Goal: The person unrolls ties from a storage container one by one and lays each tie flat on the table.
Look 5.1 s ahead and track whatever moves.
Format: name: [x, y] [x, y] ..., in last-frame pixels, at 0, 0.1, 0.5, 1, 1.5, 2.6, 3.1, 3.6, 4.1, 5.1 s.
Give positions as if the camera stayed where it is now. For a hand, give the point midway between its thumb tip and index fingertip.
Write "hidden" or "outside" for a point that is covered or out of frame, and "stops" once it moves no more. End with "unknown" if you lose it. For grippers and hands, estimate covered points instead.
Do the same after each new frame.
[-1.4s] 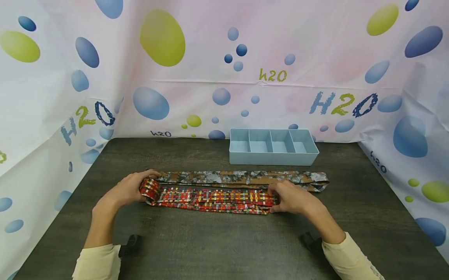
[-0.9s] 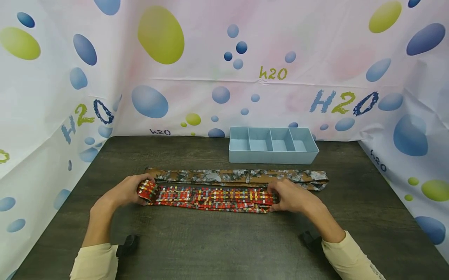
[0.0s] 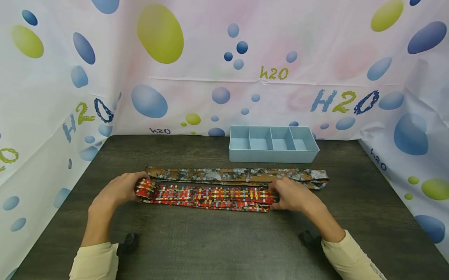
red multicolored patterned tie: [206, 196] [206, 196] [210, 197] [234, 199] [241, 199] [240, 199] [239, 199] [239, 199] [239, 199] [234, 199]
left hand: [144, 192] [143, 191] [146, 186] [167, 189] [178, 192] [183, 192] [181, 191] [180, 189] [180, 189] [156, 195]
right hand: [270, 205] [270, 204] [277, 196] [302, 193] [311, 198] [308, 202] stops

